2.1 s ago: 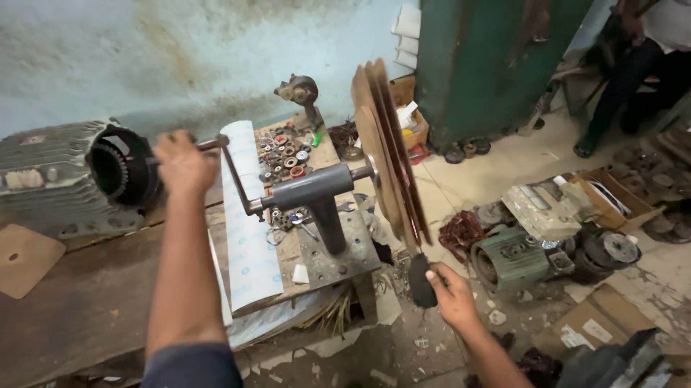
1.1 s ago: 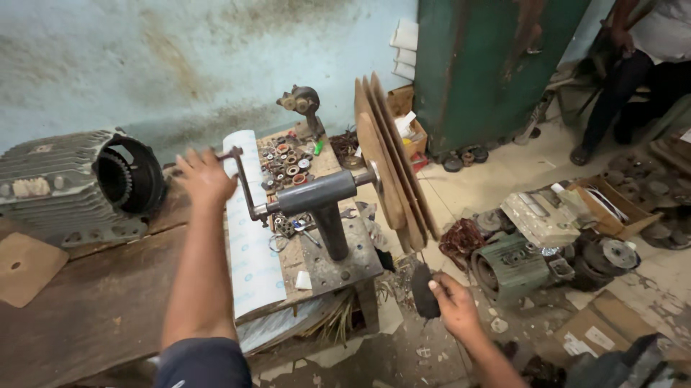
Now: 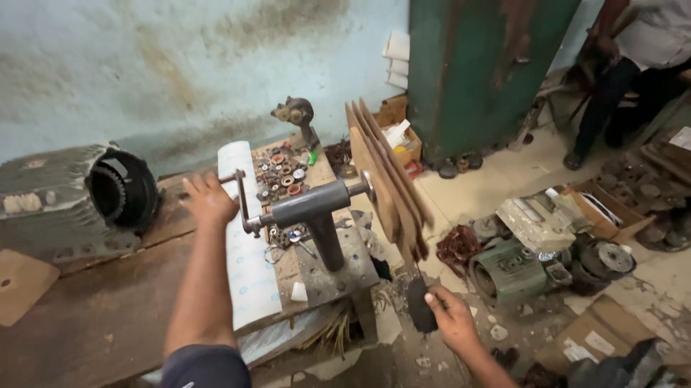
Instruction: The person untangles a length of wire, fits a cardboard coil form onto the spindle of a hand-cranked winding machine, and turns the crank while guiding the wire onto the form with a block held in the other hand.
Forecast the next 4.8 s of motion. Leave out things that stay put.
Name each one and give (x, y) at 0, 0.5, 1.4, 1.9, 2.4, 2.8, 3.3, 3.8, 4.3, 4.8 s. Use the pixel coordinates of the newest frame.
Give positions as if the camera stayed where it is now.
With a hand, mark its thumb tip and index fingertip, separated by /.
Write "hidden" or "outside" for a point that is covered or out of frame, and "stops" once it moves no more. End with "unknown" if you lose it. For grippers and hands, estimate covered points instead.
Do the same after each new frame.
metal winding machine crank: (241, 194) (249, 267) (262, 259) (228, 184) (258, 269) (230, 185) (261, 269) (236, 189) (260, 269) (232, 185)
left hand: (240, 191)/(210, 171) (230, 306)/(220, 305) (264, 286)/(249, 279) (203, 175)/(181, 159) (256, 307)/(245, 308) (207, 177)/(190, 168) (261, 307)/(246, 298) (222, 181)/(196, 159) (254, 307)/(241, 302) (199, 182)/(182, 147)

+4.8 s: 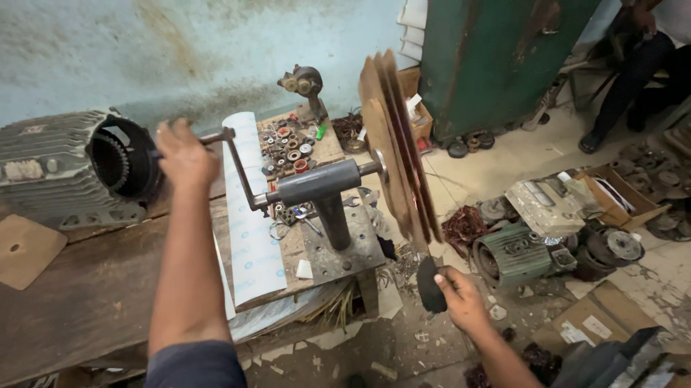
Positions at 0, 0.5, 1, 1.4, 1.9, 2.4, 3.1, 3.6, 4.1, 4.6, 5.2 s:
metal winding machine crank: (235, 157) (265, 235) (240, 158) (266, 233) (230, 161) (266, 225) (226, 190) (227, 173) (229, 161) (249, 170) (254, 205)
black wire guide pad: (431, 285) (433, 291) (430, 287) (433, 294) (436, 288) (435, 287) (428, 275) (430, 277) (433, 294) (434, 310) (435, 294)
copper wire: (428, 247) (429, 250) (427, 249) (429, 254) (431, 247) (430, 243) (423, 226) (424, 227) (427, 251) (430, 264) (427, 237)
left hand: (202, 153)/(183, 115) (264, 268)/(251, 264) (227, 154)/(204, 135) (275, 267)/(260, 256) (202, 148)/(183, 135) (274, 257)/(259, 241) (188, 191)/(172, 197) (180, 165)/(170, 166) (187, 146)/(178, 143) (247, 176)/(222, 141) (272, 221)/(248, 201)
right hand: (437, 277)/(435, 278) (441, 283)/(439, 280) (436, 277)/(435, 280) (440, 285)/(437, 287) (444, 281)/(441, 282) (442, 279)/(442, 279) (436, 269)/(435, 268) (437, 269)/(437, 268) (438, 285)/(434, 284) (440, 300)/(438, 301) (442, 285)/(442, 285)

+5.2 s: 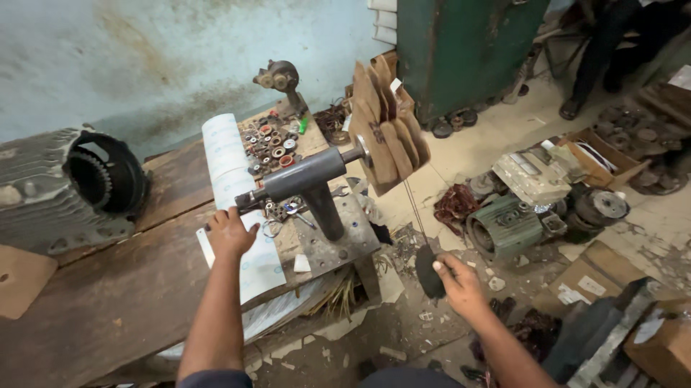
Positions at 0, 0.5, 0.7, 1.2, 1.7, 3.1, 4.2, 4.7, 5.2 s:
metal winding machine crank: (242, 206) (253, 218) (255, 221) (255, 221) (251, 208) stops
black wire guide pad: (430, 273) (416, 263) (414, 260) (411, 256) (419, 275) (444, 293) (441, 309) (438, 308) (461, 318)
copper wire: (417, 218) (409, 224) (408, 223) (403, 222) (404, 218) (407, 239) (409, 244) (408, 245) (399, 245)
left hand: (262, 220)/(235, 203) (268, 244)/(244, 231) (268, 246)/(244, 231) (269, 245)/(239, 226) (416, 232)/(413, 222) (400, 213)/(402, 210) (402, 215)/(404, 214) (406, 235)/(407, 231) (400, 244)/(401, 240)
right hand: (436, 263)/(436, 262) (420, 253)/(423, 253) (416, 248)/(419, 248) (406, 245)/(407, 244) (415, 261)/(411, 262) (443, 281)/(435, 278) (441, 301)/(438, 303) (430, 298)/(427, 299) (458, 317)/(451, 313)

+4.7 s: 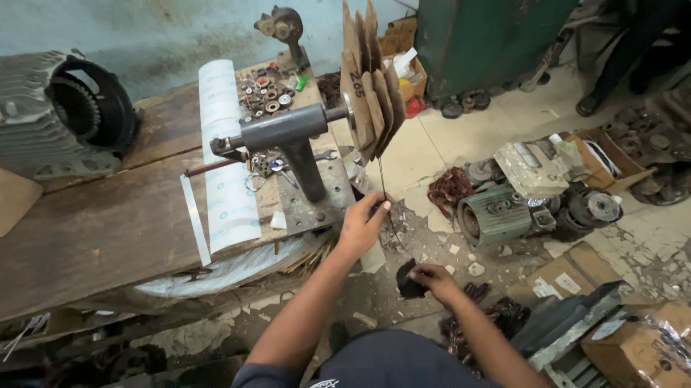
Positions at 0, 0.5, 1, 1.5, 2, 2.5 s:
black wire guide pad: (409, 280) (429, 292) (425, 277) (409, 245) (387, 217) (394, 221)
copper wire: (389, 216) (380, 215) (380, 216) (381, 218) (379, 195) (387, 186)
left hand: (387, 204)/(389, 201) (380, 213)/(382, 210) (384, 223)/(383, 219) (391, 241)/(391, 238) (396, 253)/(397, 253) (406, 251)/(408, 253)
right hand: (402, 270)/(401, 271) (426, 291)/(421, 287) (420, 274)/(420, 271) (407, 242)/(407, 239) (385, 218)/(387, 212) (390, 223)/(394, 218)

